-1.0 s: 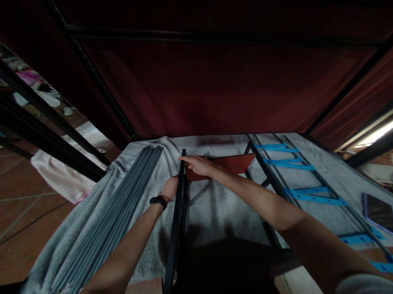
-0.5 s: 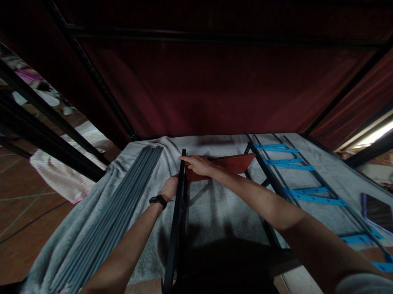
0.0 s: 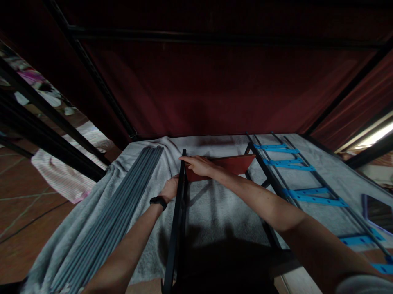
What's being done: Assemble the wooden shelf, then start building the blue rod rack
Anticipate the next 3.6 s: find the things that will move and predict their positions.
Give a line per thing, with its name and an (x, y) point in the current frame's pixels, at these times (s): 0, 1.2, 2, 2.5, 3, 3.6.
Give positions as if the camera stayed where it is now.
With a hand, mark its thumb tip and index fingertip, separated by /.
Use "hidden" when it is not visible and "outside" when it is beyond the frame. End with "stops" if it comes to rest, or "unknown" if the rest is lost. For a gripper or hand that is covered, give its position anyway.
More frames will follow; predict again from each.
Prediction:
left hand: (183, 183)/(185, 184) (180, 164)/(185, 167) (180, 157)/(186, 157) (180, 160)/(186, 160) (182, 161)/(187, 160) (183, 161)/(185, 163)
right hand: (190, 167)/(178, 160) (191, 166)/(190, 160) (201, 162)/(204, 161) stops

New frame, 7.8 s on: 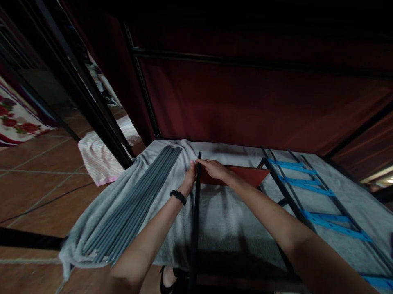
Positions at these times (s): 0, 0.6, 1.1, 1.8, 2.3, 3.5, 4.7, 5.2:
small metal screw: hidden hidden (190, 167) (194, 161) (195, 161) stops
left hand: (191, 162)/(201, 166) (183, 202)/(186, 201) (190, 169)/(188, 172) (192, 166)/(195, 168) (195, 165)/(198, 168) (194, 166)/(201, 161) (198, 163)/(196, 162) (196, 163)/(194, 167)

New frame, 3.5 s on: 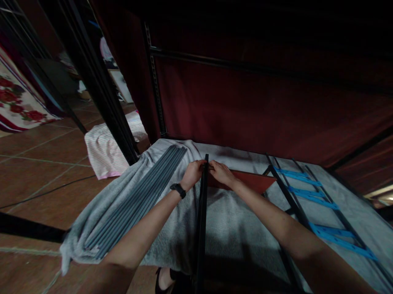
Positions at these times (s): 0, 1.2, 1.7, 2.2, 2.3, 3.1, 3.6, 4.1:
left hand: (201, 168)/(208, 163) (206, 165)/(203, 164) (204, 165)/(201, 169) stops

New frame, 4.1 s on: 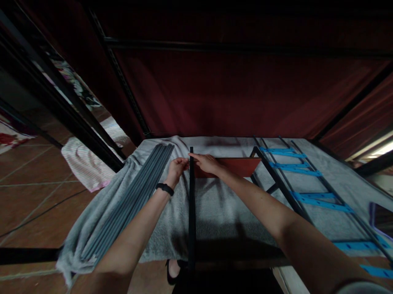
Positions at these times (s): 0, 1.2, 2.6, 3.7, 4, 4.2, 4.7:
right hand: (197, 163)/(189, 154) (198, 163)/(193, 152) (198, 165)/(195, 162) stops

